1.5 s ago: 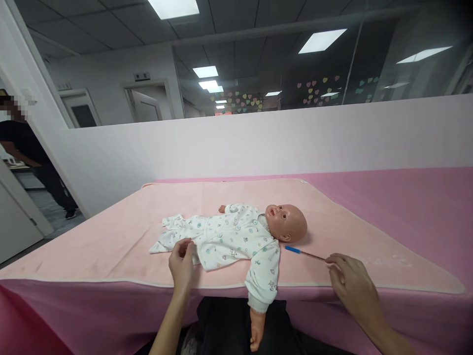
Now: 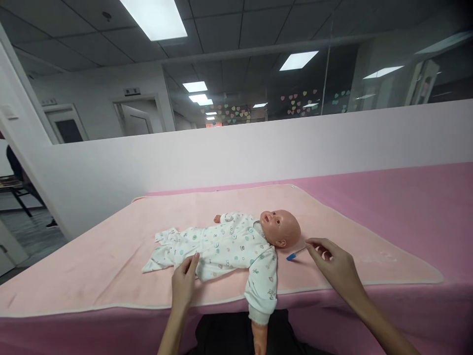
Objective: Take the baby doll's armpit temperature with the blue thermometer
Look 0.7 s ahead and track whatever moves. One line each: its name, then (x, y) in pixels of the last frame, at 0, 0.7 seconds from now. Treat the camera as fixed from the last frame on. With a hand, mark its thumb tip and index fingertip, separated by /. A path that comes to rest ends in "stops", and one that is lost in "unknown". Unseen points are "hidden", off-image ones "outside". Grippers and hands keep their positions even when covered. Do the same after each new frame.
left hand: (200, 255)/(201, 266) (201, 234)/(201, 241)
right hand: (309, 245)/(307, 245) (298, 249)/(300, 261)

